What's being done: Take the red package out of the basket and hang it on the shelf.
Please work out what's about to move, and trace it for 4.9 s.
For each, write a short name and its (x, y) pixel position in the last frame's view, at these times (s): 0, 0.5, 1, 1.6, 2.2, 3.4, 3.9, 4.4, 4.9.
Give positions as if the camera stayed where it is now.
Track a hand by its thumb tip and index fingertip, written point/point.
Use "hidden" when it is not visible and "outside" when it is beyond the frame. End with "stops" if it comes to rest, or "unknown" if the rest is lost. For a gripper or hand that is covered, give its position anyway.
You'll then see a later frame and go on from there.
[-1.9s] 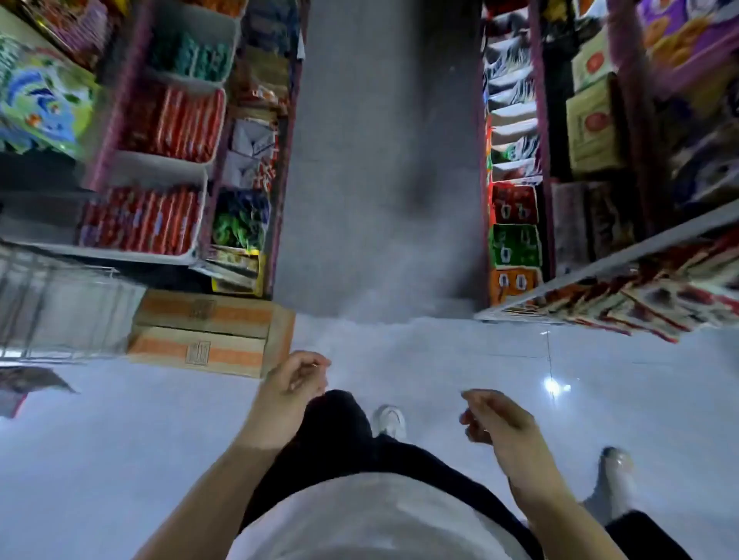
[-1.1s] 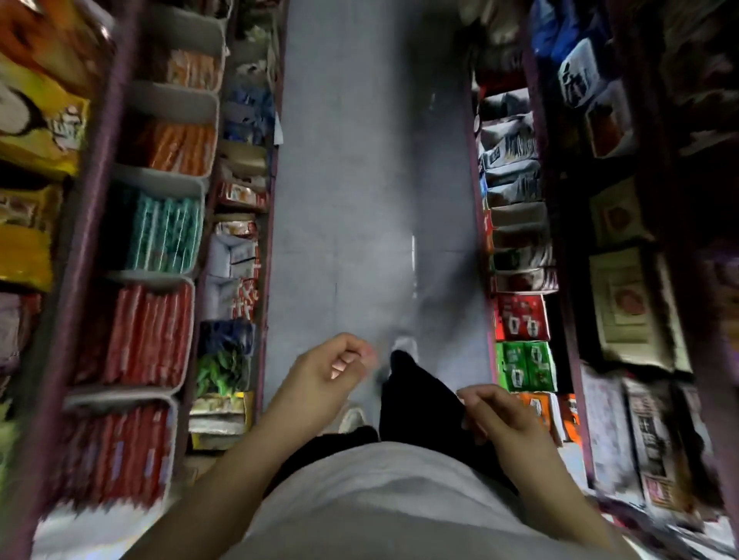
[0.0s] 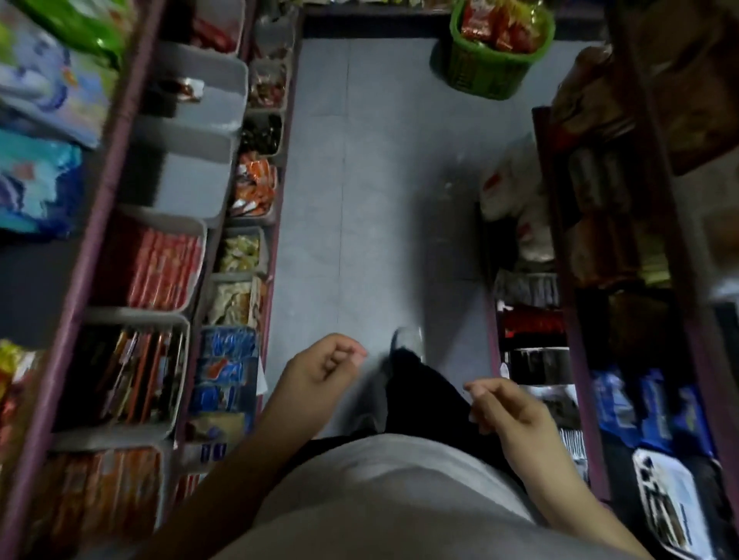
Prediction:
red crown-topped snack package: (479, 18) (479, 18) (479, 18) (479, 18) (480, 18) outside outside outside outside
red crown-topped snack package: hidden (515, 29) (515, 29) (515, 29) (521, 27) outside outside outside outside
left hand: (355, 357)/(365, 362) (337, 119)/(347, 102) outside outside (475, 16)/(478, 13) outside outside outside outside
right hand: (472, 387)/(463, 396) (436, 66)/(429, 65) outside outside (501, 15)/(508, 15) outside outside outside outside

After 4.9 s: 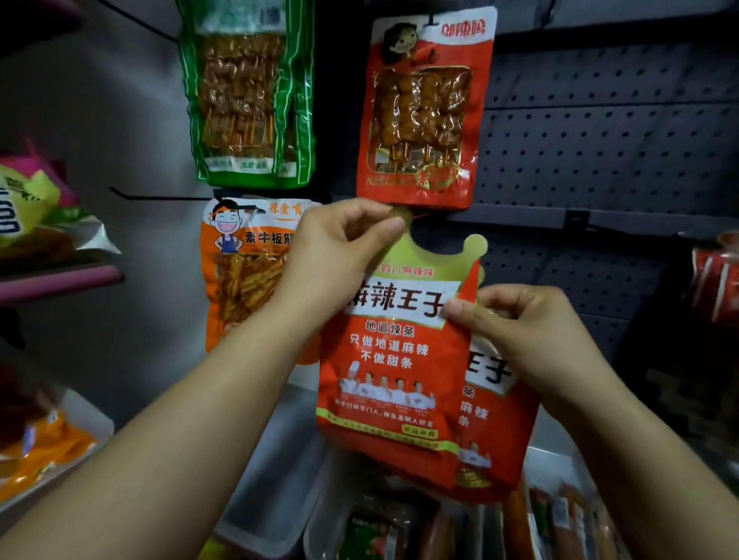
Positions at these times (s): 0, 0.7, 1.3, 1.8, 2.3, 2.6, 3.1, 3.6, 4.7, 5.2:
red crown-topped snack package: (395, 352) (398, 329) (435, 287) (353, 333) (353, 333) (353, 333) hidden hidden hidden hidden
red crown-topped snack package: (497, 410) (472, 386) (464, 405) (423, 346) (408, 323) (405, 320) (414, 303) (417, 285) (442, 287) (442, 287)
left hand: (402, 218)/(406, 219) (411, 230)/(408, 220) (416, 247)/(406, 233) (432, 250)/(436, 251) (413, 194)/(415, 194) (404, 192)/(406, 199) (388, 240)/(371, 226) (406, 269)/(395, 264) (542, 439)/(550, 425) outside
right hand: (445, 305)/(443, 317) (438, 284)/(443, 304) (453, 326)/(454, 348) (410, 271)/(407, 281) (419, 236)/(430, 239) (411, 235)/(423, 243) (443, 280)/(444, 285) (446, 269)/(458, 274) (616, 483)/(618, 481) unknown

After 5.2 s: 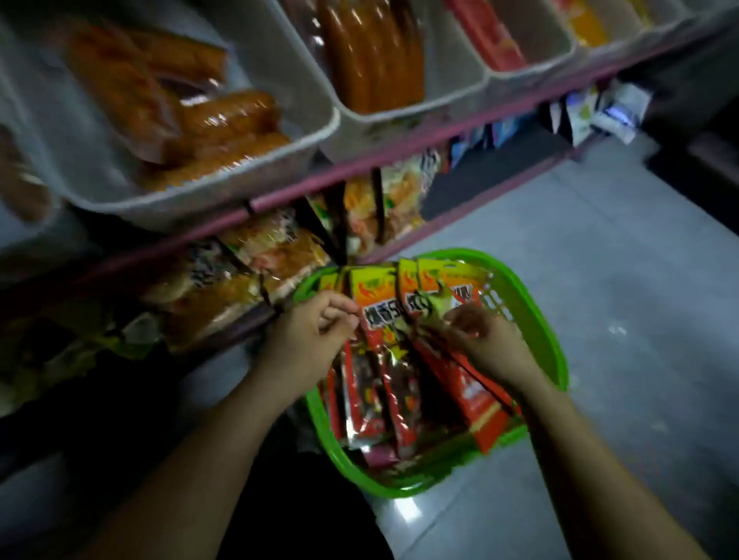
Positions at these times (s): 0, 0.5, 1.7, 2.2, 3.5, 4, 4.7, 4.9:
red crown-topped snack package: (460, 375) (459, 382) (335, 263) hidden hidden hidden hidden hidden
red crown-topped snack package: (485, 375) (461, 322) (477, 292) hidden hidden hidden hidden hidden
left hand: (355, 320)/(363, 317) (430, 326)/(416, 331) (284, 237)/(288, 230) unknown
right hand: (443, 329)/(443, 331) (456, 328)/(462, 327) (481, 209)/(480, 226) unknown

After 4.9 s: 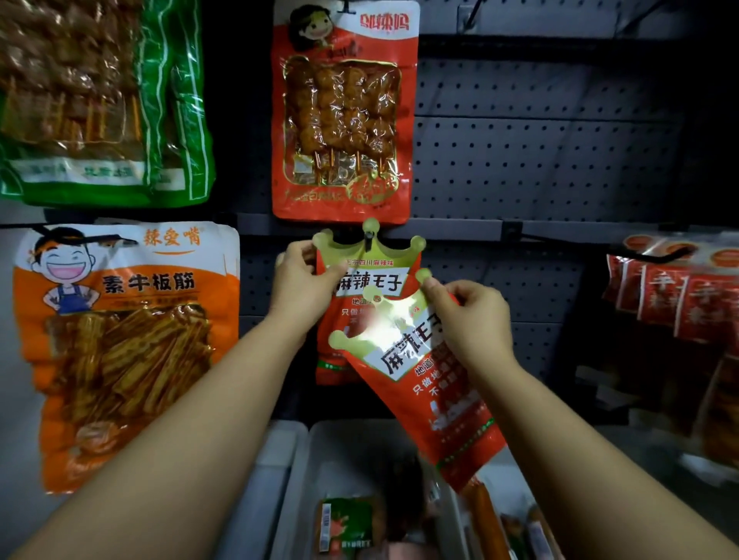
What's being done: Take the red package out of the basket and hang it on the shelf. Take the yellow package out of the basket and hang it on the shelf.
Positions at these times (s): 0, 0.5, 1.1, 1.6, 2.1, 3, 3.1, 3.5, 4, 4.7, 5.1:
red crown-topped snack package: (367, 285) (377, 259) (377, 259) (377, 259) hidden hidden hidden hidden hidden hidden hidden
red crown-topped snack package: (421, 369) (415, 403) (407, 372) (369, 347) (370, 308) (401, 331) stops
left hand: (342, 259)/(321, 245) (366, 298)/(369, 300) (349, 210)/(358, 220) (351, 285)/(320, 251) (343, 277)/(328, 263) (534, 523)/(546, 519) outside outside outside outside outside
right hand: (426, 270)/(431, 308) (450, 293)/(440, 330) (435, 248)/(431, 281) (405, 297)/(411, 306) (399, 267)/(415, 280) (620, 536)/(623, 534) outside outside outside outside outside

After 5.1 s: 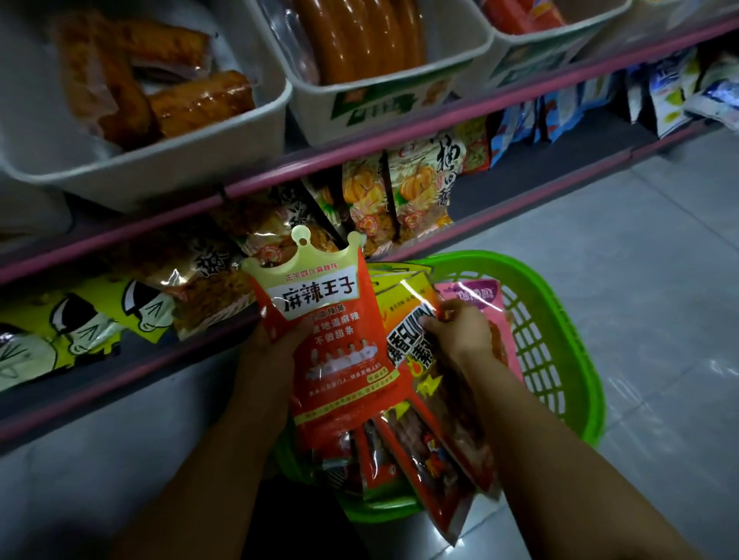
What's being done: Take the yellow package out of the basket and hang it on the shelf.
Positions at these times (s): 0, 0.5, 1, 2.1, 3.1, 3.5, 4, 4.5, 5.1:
red crown-topped snack package: (329, 341) (144, 267) hidden hidden hidden hidden hidden hidden hidden
yellow and orange snack package: (425, 369) (395, 296) hidden hidden hidden hidden hidden hidden hidden
left hand: (315, 321)/(311, 302) (133, 250)/(115, 229) unknown
right hand: (415, 317)/(433, 316) (410, 175)/(408, 202) unknown

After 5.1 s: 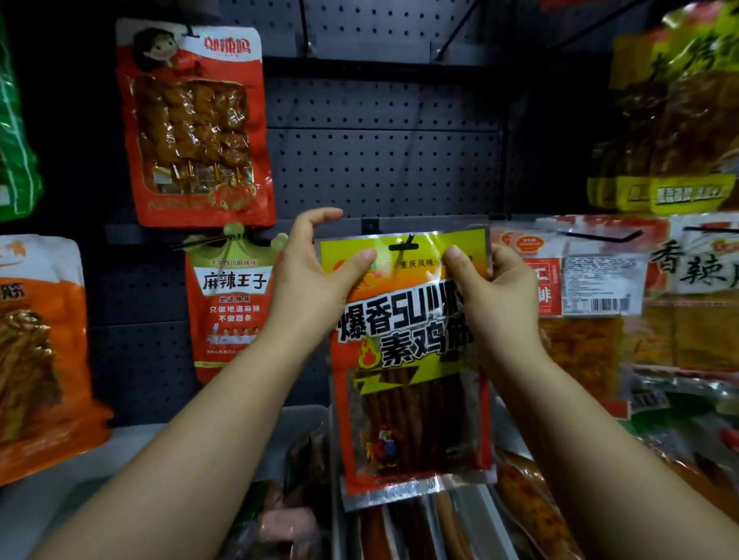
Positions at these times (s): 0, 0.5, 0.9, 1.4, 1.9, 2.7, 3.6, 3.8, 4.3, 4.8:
yellow and orange snack package: (410, 360) (379, 330) (372, 308) (368, 299) (368, 283) stops
yellow and orange snack package: hidden hidden hidden hidden hidden outside outside outside (626, 504) (498, 333)
yellow and orange snack package: hidden hidden hidden hidden hidden outside outside outside outside (557, 480)
left hand: (373, 248)/(343, 208) (348, 286)/(349, 283) (347, 272)/(346, 277) (345, 285)/(340, 283) (425, 422)/(427, 403) outside outside outside (586, 490)/(599, 511) (479, 349)/(462, 331)
right hand: (452, 244)/(452, 254) (433, 289)/(433, 314) (413, 267)/(413, 288) (414, 274)/(417, 287) (495, 398)/(492, 403) outside outside outside outside (553, 359)/(554, 377)

